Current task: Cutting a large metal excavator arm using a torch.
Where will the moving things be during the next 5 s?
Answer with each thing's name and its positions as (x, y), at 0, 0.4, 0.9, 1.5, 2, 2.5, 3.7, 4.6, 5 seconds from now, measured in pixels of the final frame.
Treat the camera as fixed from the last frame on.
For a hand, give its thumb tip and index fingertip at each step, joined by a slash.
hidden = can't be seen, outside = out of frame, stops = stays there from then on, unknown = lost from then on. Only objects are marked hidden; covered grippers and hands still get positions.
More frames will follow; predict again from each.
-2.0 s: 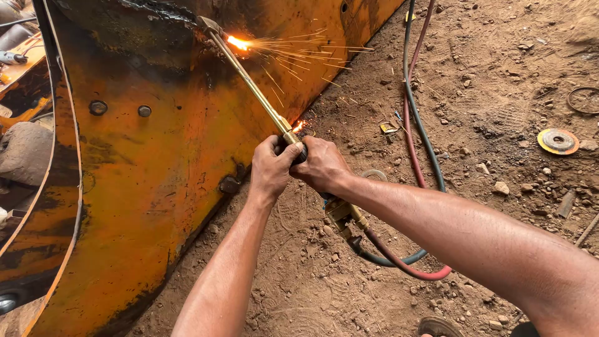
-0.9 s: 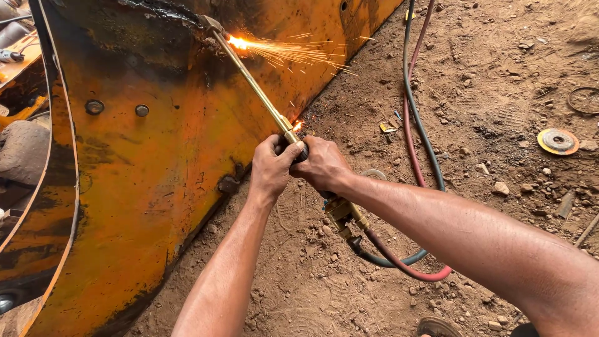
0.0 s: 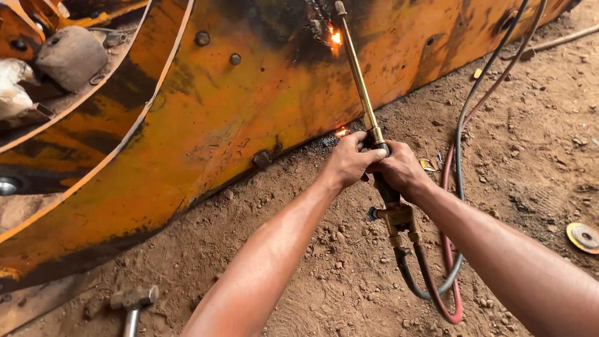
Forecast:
right hand: (367, 163)/(368, 158) (369, 159)/(371, 156) (368, 156)/(369, 155) (368, 157)/(369, 156) (359, 161)/(359, 153) (357, 162)/(366, 158) stops

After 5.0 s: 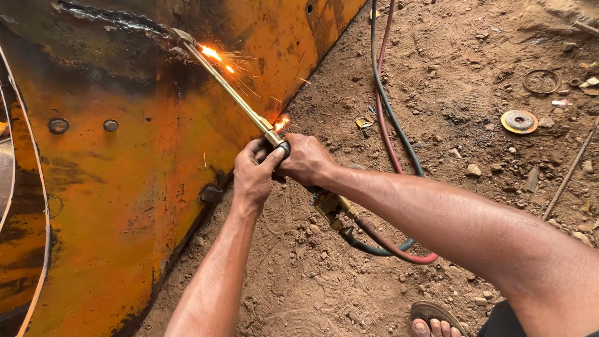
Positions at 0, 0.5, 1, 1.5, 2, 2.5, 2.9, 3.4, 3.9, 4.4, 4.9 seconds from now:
brass gas cutting torch: (271, 134) (270, 134) (269, 132) (272, 134) (273, 133) (275, 134) (275, 135) (257, 126) (272, 109) (272, 112) (282, 110)
left hand: (281, 150)/(278, 143) (280, 149)/(279, 142) (280, 148)/(277, 140) (283, 149)/(279, 142) (283, 149)/(279, 141) (285, 148)/(281, 141) (286, 148)/(282, 142) (274, 127)/(270, 136) (281, 109)/(280, 110) (278, 114)/(274, 112) (283, 118)/(275, 104)
right hand: (273, 166)/(287, 154) (273, 166)/(285, 156) (272, 163)/(286, 153) (275, 165)/(288, 154) (276, 165)/(289, 154) (278, 165)/(288, 156) (278, 165)/(288, 154) (286, 164)/(294, 141) (299, 151)/(303, 127) (298, 152)/(299, 127) (292, 140)/(302, 122)

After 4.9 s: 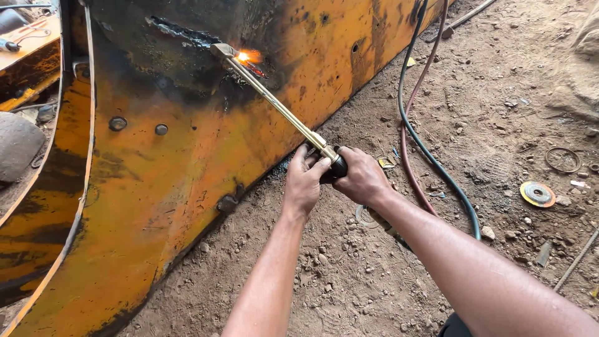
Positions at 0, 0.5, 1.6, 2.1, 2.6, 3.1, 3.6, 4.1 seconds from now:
left hand: (326, 159)/(318, 141) (328, 162)/(307, 146) (325, 164)/(304, 151) (326, 163)/(315, 146) stops

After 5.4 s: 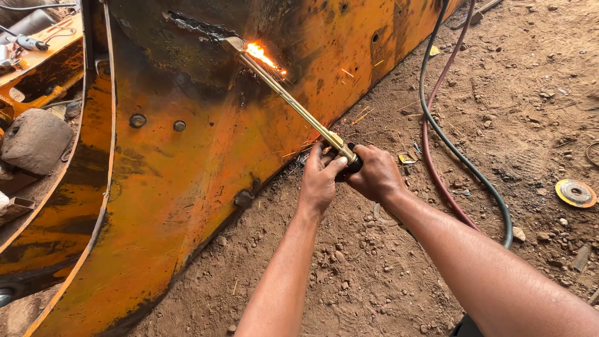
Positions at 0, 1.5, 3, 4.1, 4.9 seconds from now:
brass gas cutting torch: (341, 147) (344, 144) (347, 134) stops
left hand: (343, 158)/(336, 140) (345, 156)/(340, 139) (347, 145)/(349, 131) stops
right hand: (337, 170)/(355, 166) (339, 169)/(355, 164) (350, 160)/(357, 158) stops

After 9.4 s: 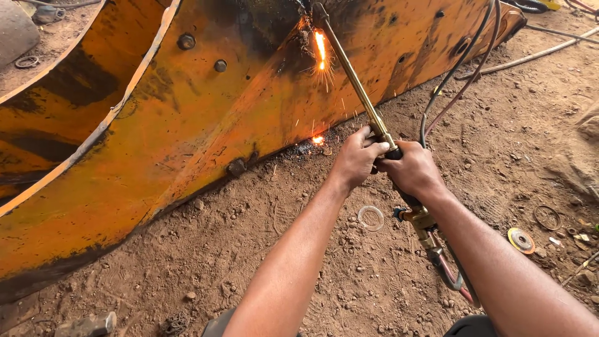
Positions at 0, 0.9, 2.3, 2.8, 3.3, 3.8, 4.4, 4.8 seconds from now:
brass gas cutting torch: (385, 137) (384, 136) (376, 145) (376, 145) (378, 145) stops
left hand: (383, 143)/(386, 135) (384, 144)/(386, 138) (376, 153)/(372, 139) (377, 152)/(372, 138) (377, 151)/(372, 137) (378, 151)/(377, 138) stops

